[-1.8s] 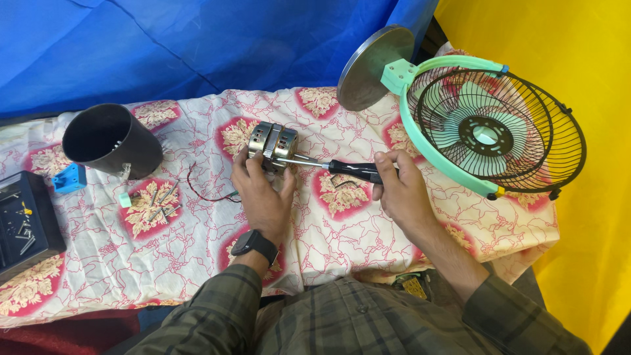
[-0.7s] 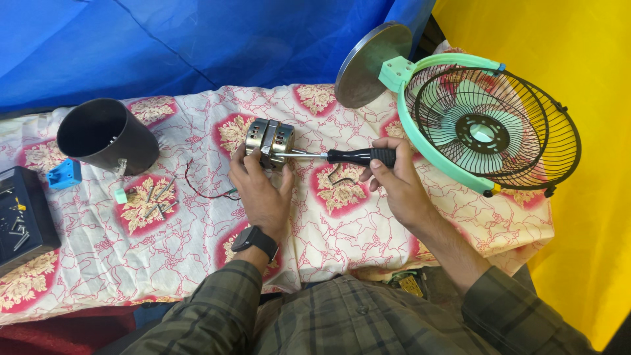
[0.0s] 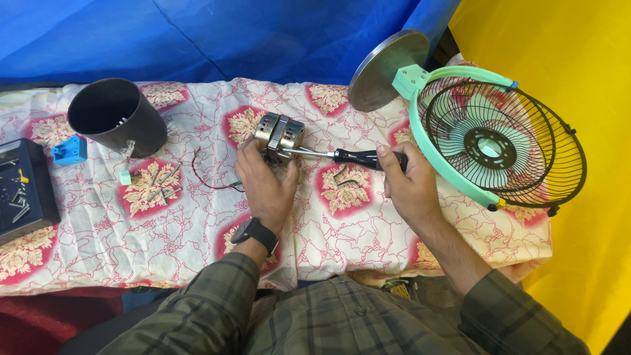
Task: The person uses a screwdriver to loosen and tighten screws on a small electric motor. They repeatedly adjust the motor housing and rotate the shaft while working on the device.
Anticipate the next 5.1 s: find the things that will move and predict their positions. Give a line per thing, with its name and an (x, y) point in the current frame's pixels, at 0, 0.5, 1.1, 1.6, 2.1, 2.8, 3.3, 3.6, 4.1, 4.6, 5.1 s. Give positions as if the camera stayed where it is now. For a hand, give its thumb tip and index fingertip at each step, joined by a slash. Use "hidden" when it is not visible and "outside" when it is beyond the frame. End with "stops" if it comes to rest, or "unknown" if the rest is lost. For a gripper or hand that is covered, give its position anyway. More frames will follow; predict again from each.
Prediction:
black-handled screwdriver: (343, 156) (343, 157) (342, 166) (342, 159) (343, 160) (340, 162) (336, 161) (337, 160) (335, 161) (335, 158) (332, 166)
right hand: (381, 151)/(384, 160) (384, 155)/(383, 163) (377, 180)/(387, 171) (386, 165)/(390, 163) (384, 161)/(385, 168) (377, 170)/(387, 163) (374, 171)/(377, 168) (382, 167)/(383, 163) (379, 170)/(381, 170) (371, 164)/(375, 166) (349, 192)/(361, 175)

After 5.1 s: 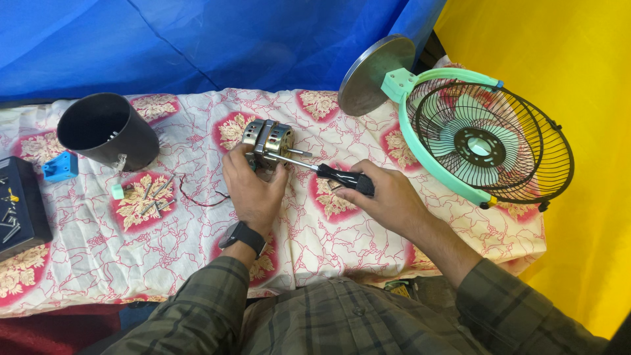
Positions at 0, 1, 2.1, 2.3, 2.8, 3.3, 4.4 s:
small metal electric motor: (267, 143) (269, 144) (278, 142) (279, 138) (240, 127) (252, 151) (290, 155)
black-handled screwdriver: (323, 171) (318, 175) (375, 155) (370, 159) (366, 165) stops
left hand: (281, 165)/(248, 147) (279, 165)/(250, 152) (292, 163)/(259, 136) (297, 156)/(260, 134) (238, 124)/(226, 123) (263, 156)/(237, 142) (291, 177)/(283, 132)
right hand: (341, 196)/(353, 179) (333, 177)/(337, 203) (375, 179)/(394, 176) (368, 184)/(388, 181) (354, 183)/(361, 169) (338, 189)/(336, 184) (332, 154)/(332, 145)

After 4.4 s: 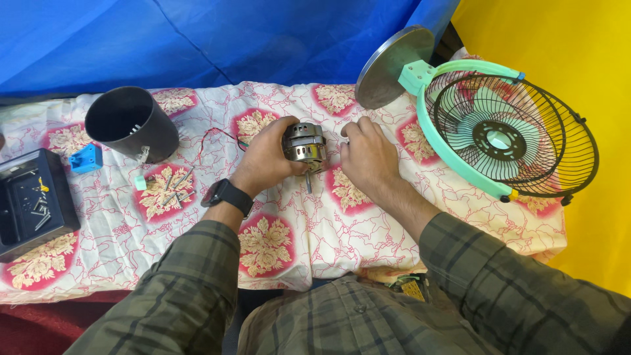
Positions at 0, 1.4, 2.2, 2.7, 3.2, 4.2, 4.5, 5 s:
small metal electric motor: (305, 147) (308, 152) (308, 152) (297, 153) (315, 155) (312, 150) (313, 156) (319, 158)
long thin metal screw: hidden hidden (295, 177) (324, 166) (334, 164) (331, 164) (326, 169) (328, 174)
left hand: (305, 169)/(298, 123) (199, 185)/(197, 181) (252, 150)/(251, 151) (282, 120)/(288, 126) (322, 175)/(309, 139) (327, 167)/(287, 144) (333, 172)/(294, 160) (321, 188)/(292, 169)
right hand: (346, 146)/(346, 137) (216, 172)/(216, 169) (298, 185)/(297, 178) (330, 179)/(328, 175) (338, 179)/(337, 179) (339, 167)/(335, 165) (337, 170)/(337, 164) (337, 174)/(338, 175)

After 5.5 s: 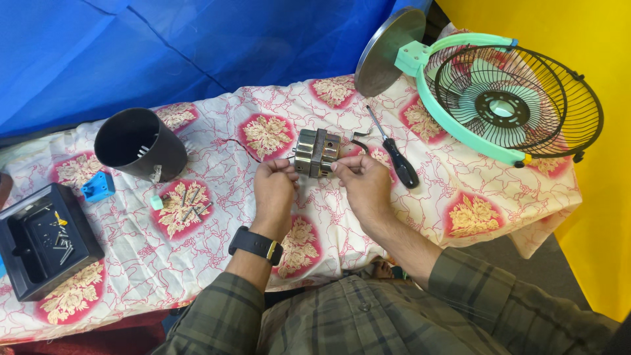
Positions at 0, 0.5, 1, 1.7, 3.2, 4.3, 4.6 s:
left hand: (286, 176)/(287, 163) (286, 154)/(291, 150) (295, 150)/(298, 154) (290, 159)/(290, 156) (299, 162)/(294, 161) (297, 166)/(294, 163) (308, 170)/(295, 164)
right hand: (335, 166)/(337, 165) (330, 165)/(335, 166) (328, 166)/(334, 167) (328, 167)/(333, 168) (329, 180)/(328, 163) (324, 179)/(321, 168) (326, 177)/(321, 165)

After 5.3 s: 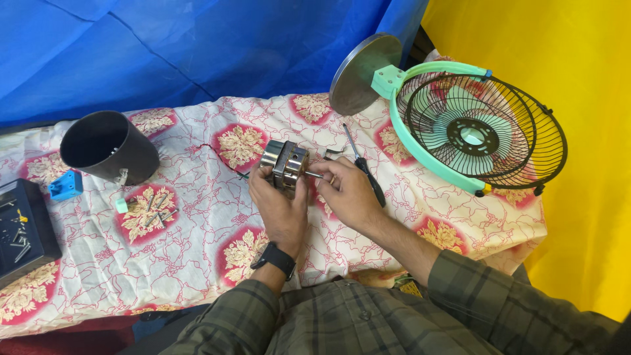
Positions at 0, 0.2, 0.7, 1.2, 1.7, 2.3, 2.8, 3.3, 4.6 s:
small metal electric motor: (284, 164) (286, 161) (274, 153) (256, 148) (260, 143) (263, 142) stops
black-handled screwdriver: (361, 164) (361, 164) (367, 161) (336, 170) (321, 175) (315, 175) (316, 174) (316, 174) (320, 170)
left hand: (302, 179)/(269, 168) (301, 177)/(268, 164) (284, 162)/(256, 148) (261, 152)/(239, 134) (267, 148)/(249, 130) (275, 146)/(252, 129) (274, 150)/(249, 127) stops
right hand: (322, 183)/(312, 167) (347, 177)/(346, 165) (362, 185)/(378, 166) (340, 188)/(345, 178) (326, 190)/(330, 178) (323, 190)/(323, 181) (322, 187)/(324, 179) (322, 188)/(323, 181) (325, 193)/(349, 176)

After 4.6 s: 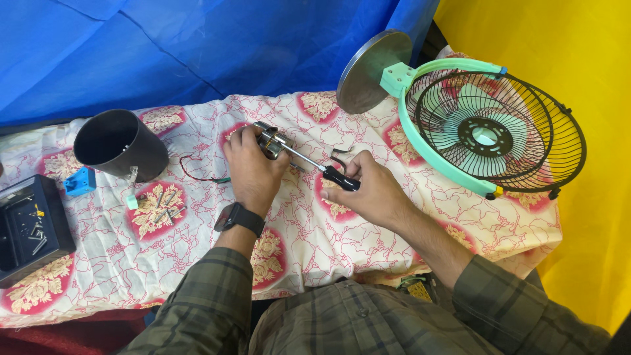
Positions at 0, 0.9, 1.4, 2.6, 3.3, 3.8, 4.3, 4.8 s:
black-handled screwdriver: (323, 170) (330, 172) (334, 161) (329, 150) stops
left hand: (282, 153)/(258, 131) (286, 158)/(258, 134) (283, 156)/(251, 135) (279, 155)/(248, 137) (277, 155)/(245, 137) (278, 156)/(245, 137) stops
right hand: (330, 193)/(354, 177) (346, 186)/(355, 186) (366, 175)/(368, 155) (369, 152)/(370, 145) (359, 150)/(362, 143) (371, 146)/(367, 157) (371, 150)/(369, 149) (368, 149)/(372, 145)

